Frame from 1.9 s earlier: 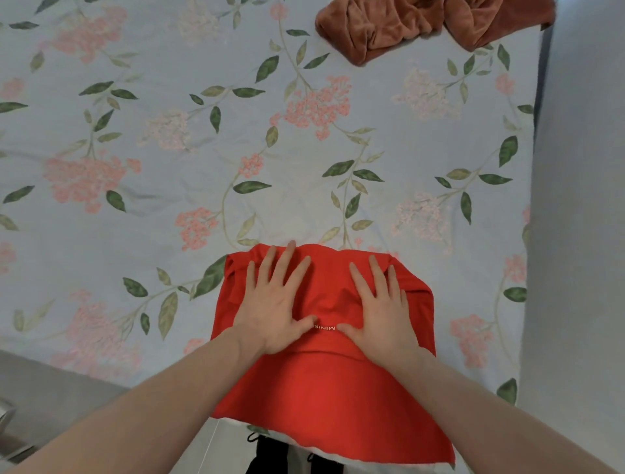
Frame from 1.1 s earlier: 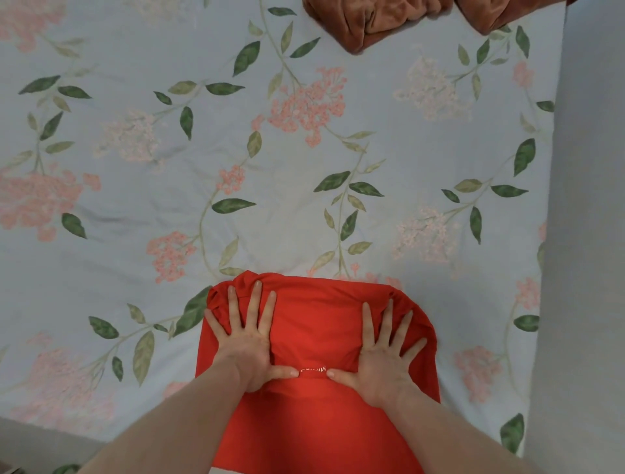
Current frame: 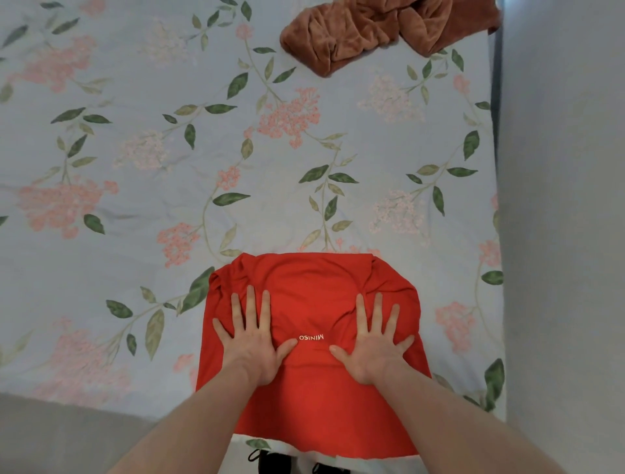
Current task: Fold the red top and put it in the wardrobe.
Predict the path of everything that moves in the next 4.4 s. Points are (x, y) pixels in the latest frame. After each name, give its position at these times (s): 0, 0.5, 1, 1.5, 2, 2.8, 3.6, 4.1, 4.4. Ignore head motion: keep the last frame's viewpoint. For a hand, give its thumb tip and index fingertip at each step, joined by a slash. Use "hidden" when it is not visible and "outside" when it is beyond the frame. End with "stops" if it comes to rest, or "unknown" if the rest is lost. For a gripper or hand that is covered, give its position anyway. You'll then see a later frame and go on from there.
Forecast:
red top: (312, 352) (314, 353) (317, 350) (317, 354) (315, 296) (312, 292) (315, 292) (308, 291) (313, 292)
left hand: (297, 332)/(259, 291) (294, 332)/(266, 287) (226, 419)/(199, 406) (212, 380)/(209, 380) (210, 258)/(213, 261) (312, 304)/(287, 259) (316, 300)/(289, 257) (353, 326)/(347, 280) (350, 327)/(346, 285)
right hand: (328, 344)/(364, 295) (335, 343)/(357, 293) (418, 418)/(442, 402) (418, 368)/(422, 375) (425, 241)/(420, 251) (344, 290)/(380, 261) (348, 289)/(381, 259) (391, 275)/(414, 267) (383, 286)/(393, 278)

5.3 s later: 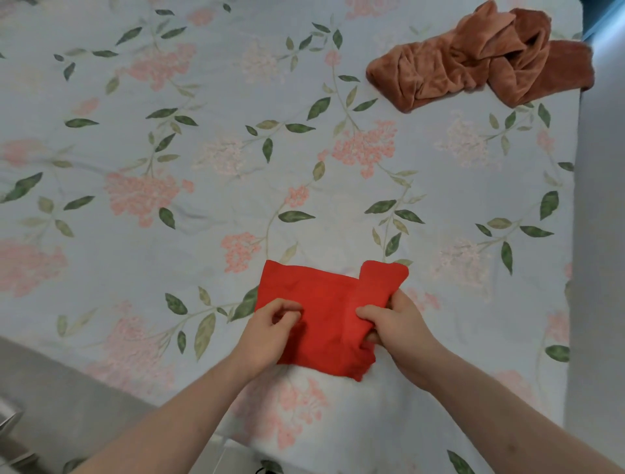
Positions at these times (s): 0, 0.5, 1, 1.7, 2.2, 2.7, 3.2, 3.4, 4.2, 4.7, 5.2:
red top: (327, 319) (304, 310) (298, 312) (305, 311) (308, 319) (328, 451) hidden hidden hidden hidden hidden
left hand: (295, 313)/(303, 311) (250, 283)/(259, 287) (262, 288)/(258, 274) (293, 297)/(276, 265) (279, 309)/(258, 293) outside/(197, 399) unknown
right hand: (359, 313)/(361, 295) (281, 311)/(288, 274) (310, 301)/(331, 269) (313, 309)/(331, 278) (325, 320)/(353, 293) (400, 445)/(399, 373) unknown

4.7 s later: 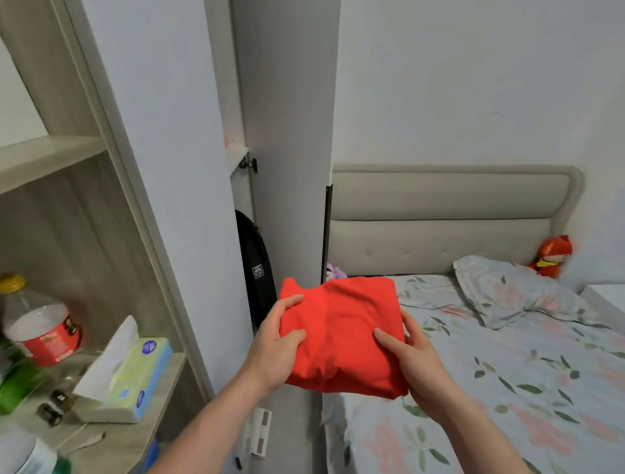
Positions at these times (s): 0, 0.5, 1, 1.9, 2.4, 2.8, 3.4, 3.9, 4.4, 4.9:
red top: (344, 335) (315, 219) (294, 164) (262, 125) (246, 102) (230, 91) (199, 112) (184, 111) (189, 114) (198, 114)
left hand: (300, 333)/(305, 300) (290, 226)/(293, 205) (274, 175)/(275, 160) (248, 140)/(240, 126) (235, 114)/(223, 99) (215, 98)/(199, 84) (200, 101)/(179, 77) (195, 124)/(178, 108) (201, 135)/(183, 119) (225, 139)/(223, 121)
right hand: (372, 332)/(382, 307) (337, 226)/(349, 213) (313, 178)/(320, 169) (276, 140)/(276, 136) (253, 119)/(248, 114) (225, 103)/(220, 100) (181, 118)/(176, 116) (181, 123)/(170, 114) (192, 122)/(181, 117) (229, 129)/(222, 118)

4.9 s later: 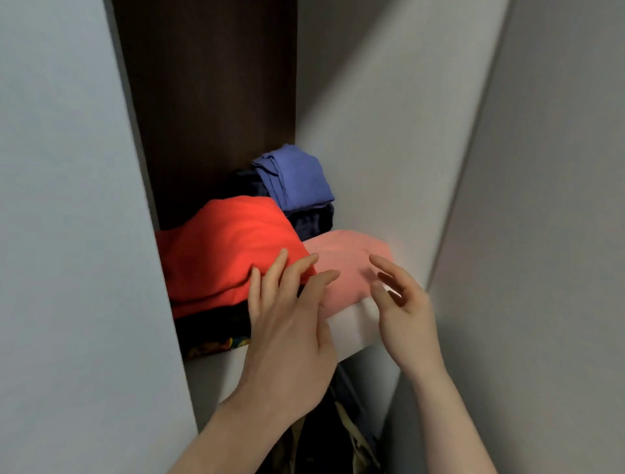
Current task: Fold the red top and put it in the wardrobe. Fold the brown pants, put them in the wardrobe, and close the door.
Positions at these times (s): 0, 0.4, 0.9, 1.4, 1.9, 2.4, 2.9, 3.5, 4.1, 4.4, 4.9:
left hand: (311, 322)/(337, 276) (339, 341)/(360, 300) (389, 464)/(417, 417) unknown
right hand: (376, 283)/(369, 256) (409, 335)/(406, 300) outside unknown

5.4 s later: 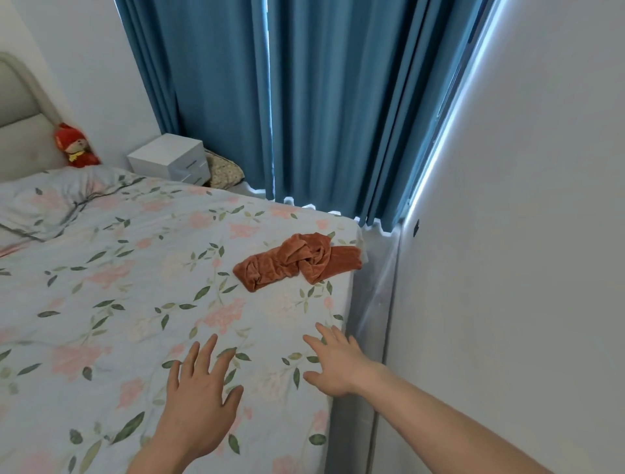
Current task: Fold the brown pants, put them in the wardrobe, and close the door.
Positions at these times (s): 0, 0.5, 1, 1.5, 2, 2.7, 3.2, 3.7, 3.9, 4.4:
brown velour pants: (299, 260) (299, 260) (299, 260) (299, 260) (299, 260) (300, 265) (306, 239) (318, 228) (320, 231) (314, 263)
left hand: (242, 376)/(233, 341) (254, 357)/(245, 327) (281, 294)/(271, 281) (296, 258)/(285, 250) (296, 252)/(284, 245) (301, 252)/(299, 256) (313, 222)/(315, 215) (320, 194)/(323, 187) (319, 197)/(322, 188) (281, 251)/(287, 237)
right hand: (305, 370)/(306, 331) (322, 352)/(324, 316) (327, 285)/(324, 267) (341, 252)/(334, 239) (344, 242)/(338, 230) (336, 242)/(329, 235) (337, 230)/(329, 223) (324, 238)/(319, 226) (315, 233)/(314, 234) (331, 236)/(336, 242)

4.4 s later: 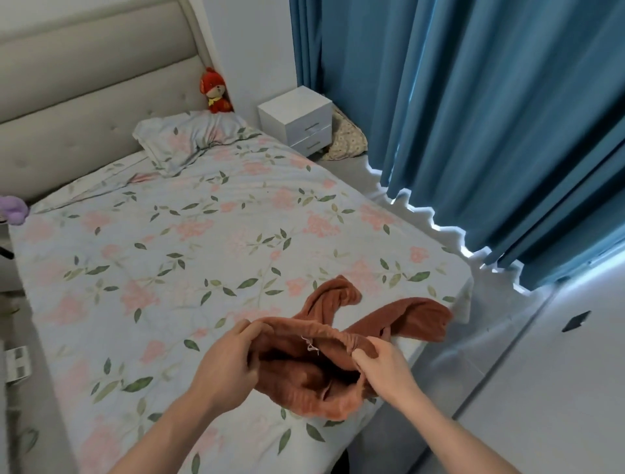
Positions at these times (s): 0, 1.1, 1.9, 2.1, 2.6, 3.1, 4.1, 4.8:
brown velour pants: (332, 354) (240, 434) outside outside outside outside outside outside
left hand: (252, 355)/(274, 334) (115, 448)/(114, 461) outside outside outside outside outside outside
right hand: (352, 353)/(357, 366) outside outside outside outside outside outside outside

